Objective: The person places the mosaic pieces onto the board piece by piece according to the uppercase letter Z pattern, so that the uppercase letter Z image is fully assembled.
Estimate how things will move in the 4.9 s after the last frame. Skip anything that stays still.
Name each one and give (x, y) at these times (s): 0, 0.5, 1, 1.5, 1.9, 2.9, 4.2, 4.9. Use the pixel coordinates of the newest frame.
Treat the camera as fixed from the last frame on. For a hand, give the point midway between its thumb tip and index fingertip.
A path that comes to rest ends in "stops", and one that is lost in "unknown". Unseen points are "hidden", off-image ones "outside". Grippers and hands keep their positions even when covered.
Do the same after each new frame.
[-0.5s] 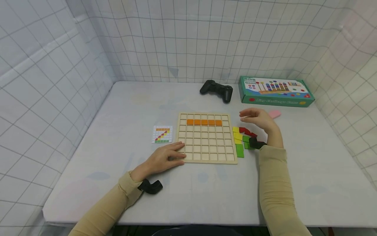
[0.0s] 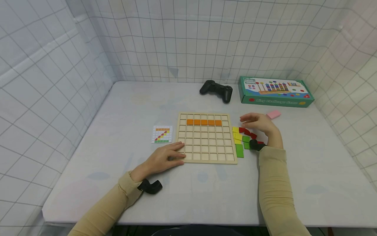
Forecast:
red quarter-circle mosaic piece: (242, 130) (242, 130) (241, 129) (242, 127) (242, 123) (212, 125) (212, 129) (212, 129)
right hand: (235, 122) (233, 126) (233, 128) (234, 128) (233, 125) (207, 124) (221, 113) (233, 115)

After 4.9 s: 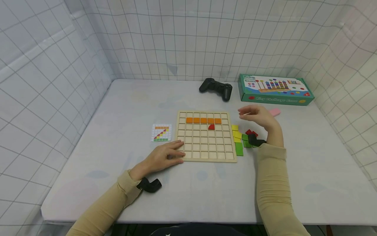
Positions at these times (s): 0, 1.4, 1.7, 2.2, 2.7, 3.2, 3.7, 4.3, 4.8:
yellow square mosaic piece: (235, 128) (235, 128) (235, 128) (235, 128) (235, 127) (232, 123) (221, 126) stops
right hand: (233, 113) (228, 123) (228, 125) (229, 126) (229, 126) (227, 121) (217, 123) (214, 124) (224, 118)

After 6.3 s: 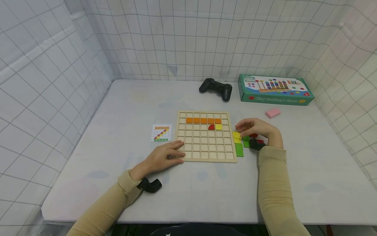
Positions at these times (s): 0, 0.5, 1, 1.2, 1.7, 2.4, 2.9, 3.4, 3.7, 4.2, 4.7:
yellow square mosaic piece: (237, 135) (237, 135) (237, 134) (236, 133) (237, 132) (224, 126) (214, 130) (212, 132) stops
right hand: (231, 131) (231, 132) (230, 132) (230, 132) (230, 131) (219, 123) (209, 126) (206, 130) (209, 126) (233, 116) (243, 120)

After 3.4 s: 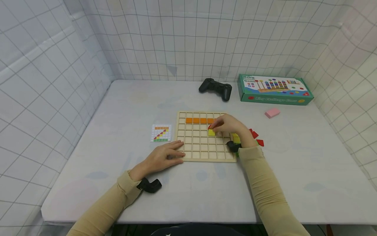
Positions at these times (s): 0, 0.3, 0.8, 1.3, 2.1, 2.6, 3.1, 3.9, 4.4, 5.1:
red quarter-circle mosaic piece: (249, 132) (249, 132) (249, 132) (249, 132) (249, 132) (249, 132) (249, 131) (251, 128) (249, 128) (239, 122)
right hand: (205, 130) (209, 126) (233, 115) (243, 120) (243, 126) (243, 128) (242, 129) (241, 128) (241, 129) (230, 123)

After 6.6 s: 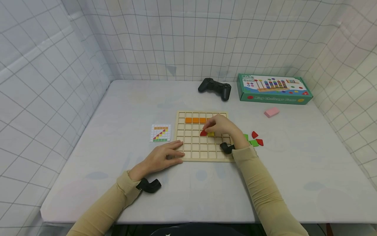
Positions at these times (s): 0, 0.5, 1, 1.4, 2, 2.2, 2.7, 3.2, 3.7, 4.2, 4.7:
right hand: (199, 130) (207, 120) (223, 114) (230, 116) (233, 123) (233, 124) (230, 128) (229, 130) (229, 132) (229, 132) (230, 129)

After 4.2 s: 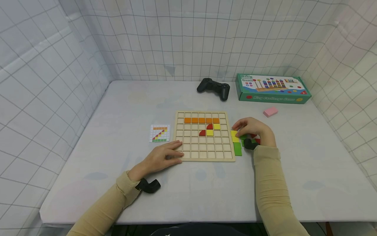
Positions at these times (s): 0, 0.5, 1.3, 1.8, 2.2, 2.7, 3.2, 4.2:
yellow square mosaic piece: (234, 133) (236, 132) (210, 132) (204, 138) stops
right hand: (228, 132) (229, 129) (205, 129) (198, 134) (197, 136) (209, 125) (230, 117) (245, 121)

